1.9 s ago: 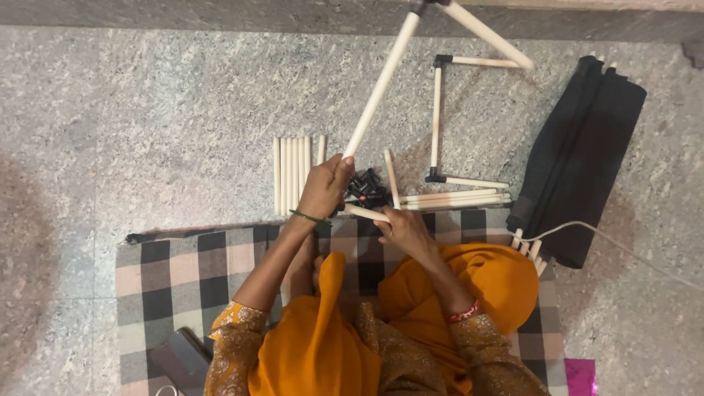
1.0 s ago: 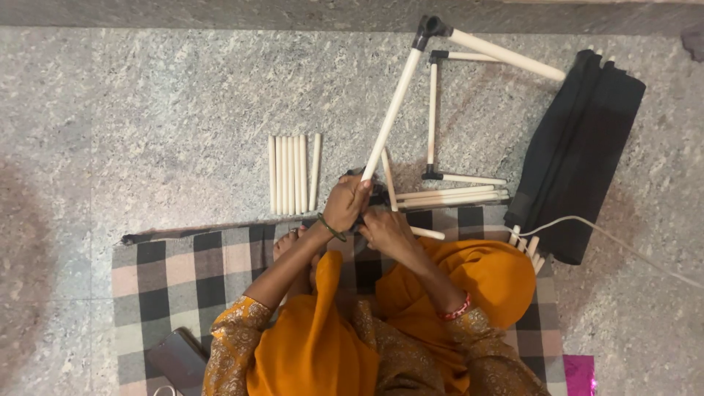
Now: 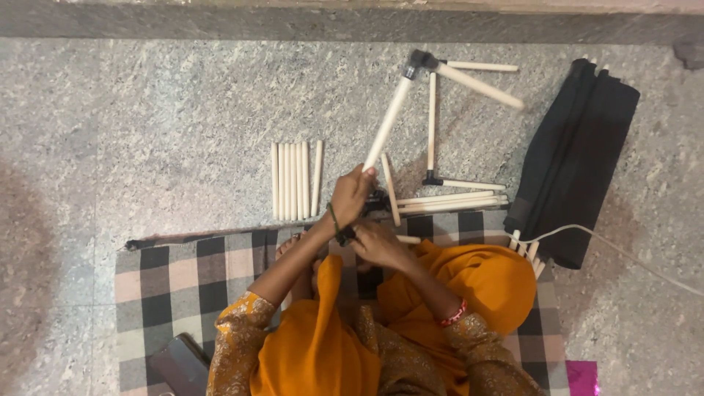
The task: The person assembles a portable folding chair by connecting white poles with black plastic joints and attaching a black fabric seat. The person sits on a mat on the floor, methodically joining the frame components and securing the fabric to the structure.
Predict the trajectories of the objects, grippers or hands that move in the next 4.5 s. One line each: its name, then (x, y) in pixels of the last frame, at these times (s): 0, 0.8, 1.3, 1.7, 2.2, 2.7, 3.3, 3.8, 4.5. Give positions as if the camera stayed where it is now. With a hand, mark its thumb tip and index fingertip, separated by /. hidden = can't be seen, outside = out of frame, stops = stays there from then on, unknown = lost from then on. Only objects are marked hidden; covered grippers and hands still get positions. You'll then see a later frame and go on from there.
white pole side frame with black joints: (381, 137) (318, 130) (319, 140) (307, 121) (280, 124) (271, 125) (277, 127) (275, 130) (270, 128)
black fabric panel with poles: (583, 165) (596, 168) (608, 152) (603, 120) (469, 128) (441, 145) (442, 148) (442, 147) (432, 151)
left hand: (369, 168)/(371, 182) (317, 159)/(324, 145) (322, 164)/(323, 152) (305, 152)/(309, 139) (277, 146)/(276, 126) (275, 145)/(265, 123) (281, 150)/(269, 126) (278, 151)/(269, 131) (275, 151)/(278, 140)
right hand: (349, 240)/(350, 230) (550, 195)/(566, 194) (573, 190)/(597, 194) (577, 194)/(595, 192) (535, 175)/(545, 165) (520, 180)/(526, 168) (516, 180)/(521, 166) (517, 178)/(523, 167) (461, 193)/(462, 184)

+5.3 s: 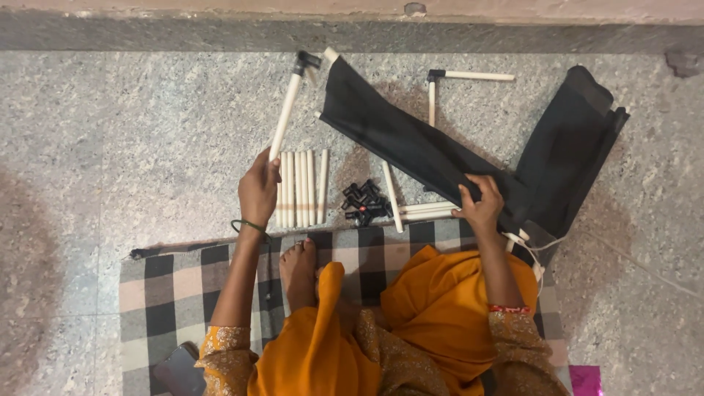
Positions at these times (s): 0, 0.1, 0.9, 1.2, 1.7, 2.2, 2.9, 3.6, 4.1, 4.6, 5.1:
white pole side frame with black joints: (277, 141) (279, 142) (271, 145) (279, 148) (302, 155) (311, 160) (310, 157) (312, 153) (324, 129) (328, 120) (316, 108)
black fabric panel with poles: (418, 148) (418, 150) (419, 158) (418, 155) (422, 160) (442, 167) (450, 175) (444, 171) (441, 154) stops
left hand: (276, 161)/(273, 149) (277, 161)/(273, 151) (266, 169)/(259, 150) (274, 172)/(266, 152) (297, 181)/(289, 157) (304, 189)/(298, 164) (301, 190)/(293, 162) (304, 189)/(294, 160) (316, 155)/(317, 132) (327, 132)/(330, 113) (316, 117)/(320, 105)
right hand: (460, 187)/(468, 177) (460, 188)/(468, 177) (474, 188)/(481, 176) (467, 192)/(471, 179) (422, 162)/(428, 139) (390, 132)/(392, 120) (382, 124)/(394, 100) (373, 113)/(385, 109) (377, 160)/(376, 155) (406, 177)/(401, 164) (417, 195)/(418, 195)

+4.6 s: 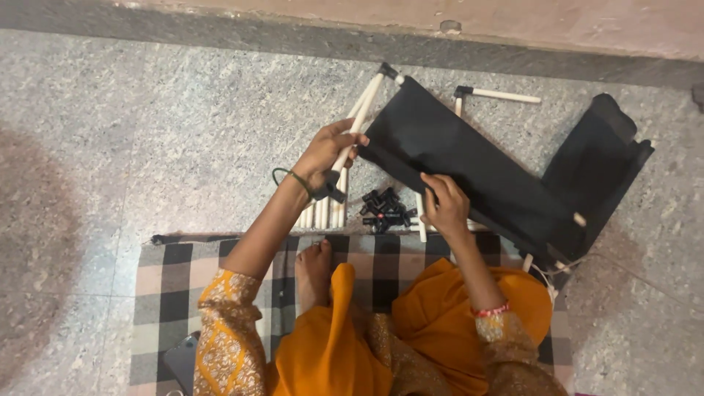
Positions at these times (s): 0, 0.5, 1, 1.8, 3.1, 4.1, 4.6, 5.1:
white pole side frame with black joints: (356, 126) (346, 114) (351, 115) (353, 115) (346, 123) (344, 114) (365, 131) (315, 114)
black fabric panel with poles: (462, 165) (464, 163) (472, 161) (475, 160) (468, 160) (502, 136) (527, 191) (486, 132)
left hand: (355, 138)/(358, 120) (344, 123)/(349, 112) (350, 121)/(352, 110) (352, 125)/(354, 112) (344, 165)/(340, 155) (328, 176)/(328, 149) (331, 185)/(333, 159) (301, 188)/(297, 163)
right hand: (427, 188)/(423, 175) (438, 206)/(439, 206) (439, 207)/(439, 208) (440, 204)/(439, 205) (433, 208)/(428, 206) (381, 213)/(385, 194) (362, 214)/(368, 207) (376, 224)/(386, 210)

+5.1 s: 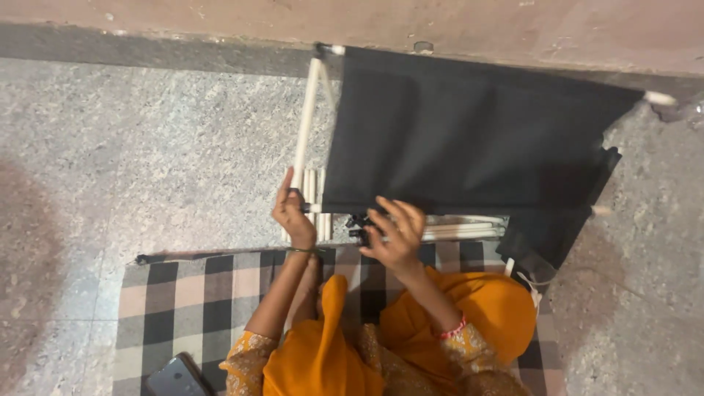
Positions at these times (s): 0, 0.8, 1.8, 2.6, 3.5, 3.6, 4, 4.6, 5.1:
white pole side frame with black joints: (307, 123) (220, 119) (256, 114) (249, 112) (248, 110) (246, 110) (248, 114) (249, 111) (250, 108)
black fabric panel with poles: (468, 137) (380, 123) (410, 124) (395, 116) (392, 118) stops
left hand: (292, 195)/(288, 171) (216, 201)/(208, 177) (244, 172)/(246, 158) (242, 174)/(246, 160) (237, 173)/(239, 159) (238, 172)/(239, 159) (237, 174)/(239, 160) (234, 173)/(245, 163) (231, 169)/(242, 158)
right hand: (366, 227)/(375, 214) (520, 184)/(517, 181) (572, 194)/(557, 172) (550, 181)/(537, 172) (599, 204)/(557, 197) (601, 207)/(557, 195) (575, 215)/(550, 196) (594, 210)/(553, 204) (589, 219)/(546, 207)

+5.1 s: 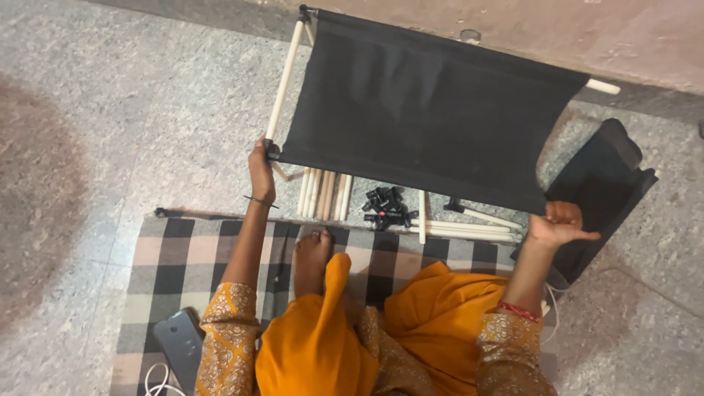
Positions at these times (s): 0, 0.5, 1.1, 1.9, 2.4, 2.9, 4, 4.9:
white pole side frame with black joints: (455, 206) (455, 206) (464, 204) (608, 145) (617, 146) (618, 145) (594, 159) (588, 164)
black fabric panel with poles: (424, 110) (421, 108) (424, 105) (418, 107) (413, 105) (412, 106) (414, 109) (385, 124)
left hand: (257, 143)/(269, 133) (367, 179)/(375, 158) (359, 171)/(367, 157) (352, 171)/(362, 157) (354, 167)/(362, 154) (351, 170)/(360, 156) (406, 128)/(405, 123) (563, 91)/(569, 88)
right hand: (617, 240)/(573, 221) (610, 246)/(578, 225) (442, 207)/(457, 205) (565, 201)/(576, 187) (586, 239)/(586, 195) (570, 247)/(603, 212) (573, 214)/(568, 197) (576, 103)/(593, 75)

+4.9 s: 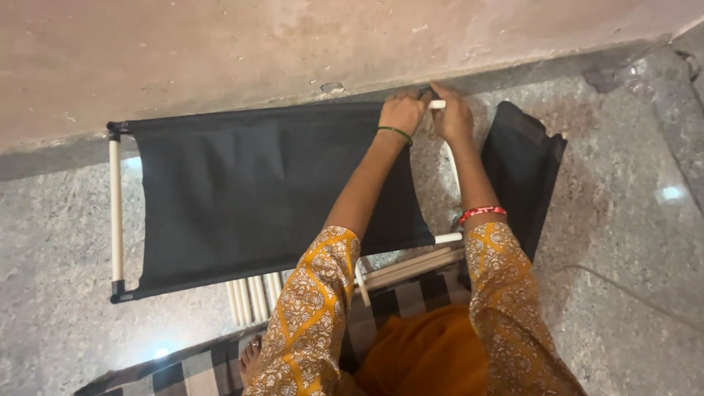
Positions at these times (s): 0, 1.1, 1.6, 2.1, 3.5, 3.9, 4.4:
white pole side frame with black joints: (117, 209) (117, 209) (117, 209) (117, 209) (111, 221) (107, 226) (107, 226)
black fabric panel with poles: (277, 192) (265, 200) (258, 203) (256, 198) (279, 192) stops
left hand: (419, 104)/(423, 100) (404, 106)/(407, 83) (404, 104)/(406, 92) (402, 105)/(399, 94) (152, 227)/(104, 215) (241, 297)/(239, 264) (252, 270)/(254, 253)
right hand: (437, 109)/(436, 83) (439, 108)/(438, 89) (442, 113)/(449, 90) (435, 116)/(446, 94) (474, 192)/(467, 187) (469, 232)/(470, 212) (465, 240)/(475, 216)

